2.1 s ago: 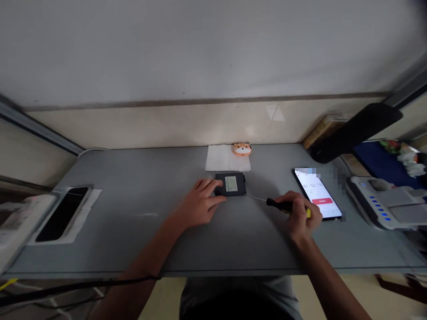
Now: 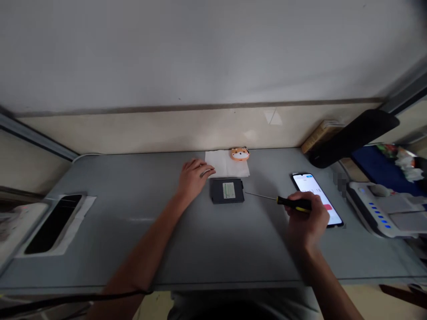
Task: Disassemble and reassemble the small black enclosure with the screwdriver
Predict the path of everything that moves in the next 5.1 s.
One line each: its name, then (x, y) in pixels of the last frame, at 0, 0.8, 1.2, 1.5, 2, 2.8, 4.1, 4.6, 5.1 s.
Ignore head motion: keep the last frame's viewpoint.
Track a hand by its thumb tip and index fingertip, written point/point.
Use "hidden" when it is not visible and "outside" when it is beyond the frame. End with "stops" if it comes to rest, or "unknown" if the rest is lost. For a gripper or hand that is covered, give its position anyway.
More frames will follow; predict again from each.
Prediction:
black and yellow screwdriver: (292, 203) (290, 203) (264, 187) (265, 185) (265, 188) (257, 204) (256, 204) (256, 207) (255, 208)
black enclosure base with white label: (227, 190) (234, 192) (222, 197) (221, 196) (219, 195) (224, 199) stops
left hand: (214, 170)/(214, 171) (231, 193)/(229, 180) (212, 186)/(231, 183) (217, 182)/(228, 180) (211, 173)/(220, 176) (221, 188)/(228, 190) (224, 191)/(230, 195) stops
right hand: (310, 195)/(289, 201) (307, 193)/(286, 199) (272, 171)/(261, 186) (274, 174)/(260, 187) (272, 175)/(258, 189) (261, 187)/(249, 206) (260, 188)/(251, 206) (261, 192)/(250, 210) (259, 192)/(249, 210)

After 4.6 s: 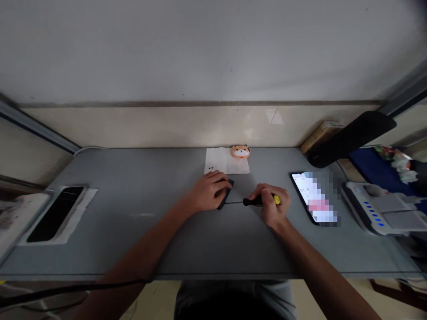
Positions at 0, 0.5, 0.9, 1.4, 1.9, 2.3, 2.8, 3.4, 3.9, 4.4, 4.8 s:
black and yellow screwdriver: (255, 202) (254, 202) (255, 201) (272, 187) (284, 179) (279, 176) (268, 178) (262, 182) stops
black enclosure base with white label: (225, 195) (224, 194) (225, 194) (226, 193) (231, 189) (236, 187) stops
left hand: (224, 187)/(230, 191) (224, 187)/(230, 191) (226, 187)/(233, 188) (222, 205)/(236, 190) (226, 204)/(235, 186) (227, 181)/(233, 183) (221, 172)/(221, 176) (210, 169)/(214, 166) (221, 180)/(225, 183) (221, 184)/(226, 183) (222, 184)/(225, 183)
right hand: (261, 187)/(249, 205) (259, 187)/(249, 205) (262, 186)/(250, 203) (284, 174)/(269, 186) (302, 169)/(289, 175) (295, 164)/(285, 172) (281, 164)/(266, 176) (277, 167)/(260, 180) stops

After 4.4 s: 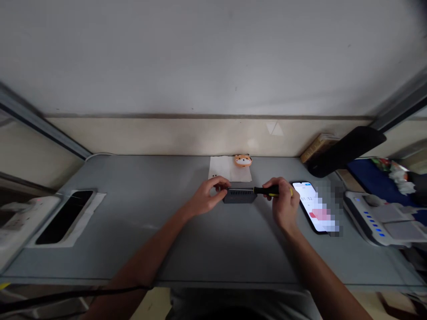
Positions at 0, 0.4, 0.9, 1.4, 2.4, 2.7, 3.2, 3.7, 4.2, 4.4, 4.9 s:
black and yellow screwdriver: (266, 190) (265, 191) (265, 191) (267, 189) (277, 183) (281, 181) (285, 180) (281, 182) (271, 185) (269, 190) (281, 196)
black enclosure cover with red logo: (239, 196) (239, 196) (239, 196) (240, 196) (239, 196) (238, 196) (237, 206) (240, 208) (236, 202) (238, 200) (240, 202)
left hand: (225, 190)/(230, 190) (225, 191)/(229, 190) (226, 191)/(229, 190) (228, 190)/(229, 192) (213, 177)/(217, 177) (230, 203)/(234, 188) (230, 195)/(233, 195) (236, 210)/(240, 194) (240, 212)/(238, 184) (239, 211)/(240, 182) (237, 214)/(244, 186)
right hand: (280, 177)/(263, 190) (280, 178)/(262, 190) (279, 178)/(262, 190) (282, 176)/(265, 188) (292, 174)/(278, 180) (296, 173)/(282, 179) (302, 172)/(287, 178) (296, 174)/(282, 180) (278, 174)/(268, 186) (273, 179)/(265, 192) (291, 186)/(273, 198)

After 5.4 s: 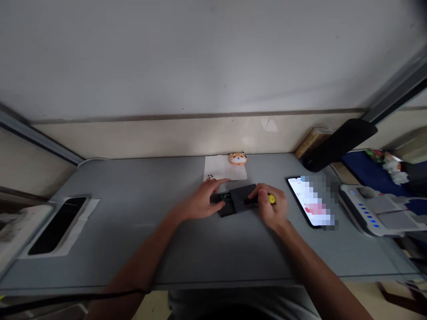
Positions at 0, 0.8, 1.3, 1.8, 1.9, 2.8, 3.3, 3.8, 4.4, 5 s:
black and yellow screwdriver: (256, 200) (267, 194) (272, 186) (255, 193) (255, 194) (256, 190) (277, 177) (272, 177) (260, 179) (257, 179)
black enclosure base with white label: (225, 208) (230, 204) (225, 200) (225, 200) (225, 200) (225, 200) (225, 200) (225, 200) (217, 195) (216, 194)
black enclosure cover with red logo: (244, 197) (256, 197) (248, 196) stops
green circuit board: (223, 198) (231, 201) (219, 184) (228, 233) (229, 231) (226, 226) (226, 226) (226, 226) (226, 226) (243, 218)
left hand: (221, 203)/(230, 181) (233, 210)/(236, 190) (224, 193)/(220, 167) (231, 245)/(235, 220) (232, 246)/(234, 216) (222, 190)/(223, 189) (230, 171)/(231, 171) (213, 191)/(217, 193) (209, 190)/(210, 193) (250, 231)/(251, 222)
right hand: (257, 187)/(249, 203) (280, 183)/(262, 194) (292, 172)/(272, 184) (257, 184)/(250, 196) (257, 184)/(250, 196) (266, 177)/(251, 189) (292, 165)/(274, 173) (286, 165)/(272, 174) (272, 170)/(260, 176) (267, 172)/(255, 178)

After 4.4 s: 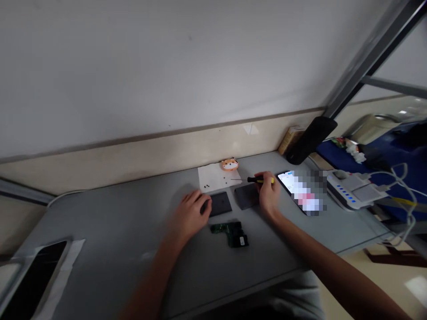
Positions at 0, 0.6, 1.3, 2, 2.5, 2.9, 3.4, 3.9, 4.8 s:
black and yellow screwdriver: (256, 180) (252, 181) (250, 183) (255, 179) (257, 179) (256, 179) (250, 180) (251, 184) (258, 193)
green circuit board: (233, 233) (248, 221) (244, 223) stops
left hand: (209, 202)/(211, 204) (256, 233)/(255, 224) (204, 197)/(207, 204) (232, 225)/(233, 225) (202, 197)/(206, 198) (202, 197)/(205, 198) (197, 194)/(198, 199) (205, 201)/(200, 211) (204, 199)/(203, 210)
right hand: (264, 171)/(254, 178) (260, 174)/(250, 181) (258, 172)/(248, 182) (266, 170)/(257, 176) (267, 170)/(259, 175) (266, 170)/(256, 177) (256, 170)/(248, 178) (244, 183)/(243, 184) (246, 202)/(248, 201)

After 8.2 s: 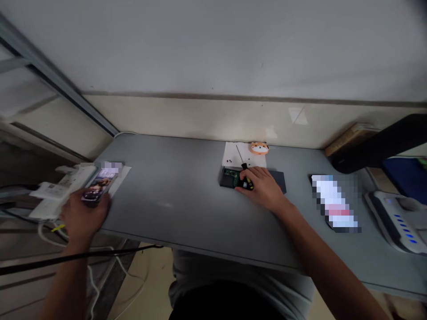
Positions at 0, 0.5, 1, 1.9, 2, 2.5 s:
black and yellow screwdriver: (246, 172) (246, 173) (245, 173) (249, 173) (256, 167) (285, 160)
black enclosure base with white label: (228, 180) (228, 180) (228, 180) (231, 175) (232, 176) (240, 180)
black smartphone: (101, 183) (106, 179) (112, 174) stops
right hand: (236, 186)/(240, 182) (237, 186)/(240, 183) (236, 187)/(240, 184) (239, 184)/(242, 177) (245, 177)/(247, 173) (285, 153)/(284, 158)

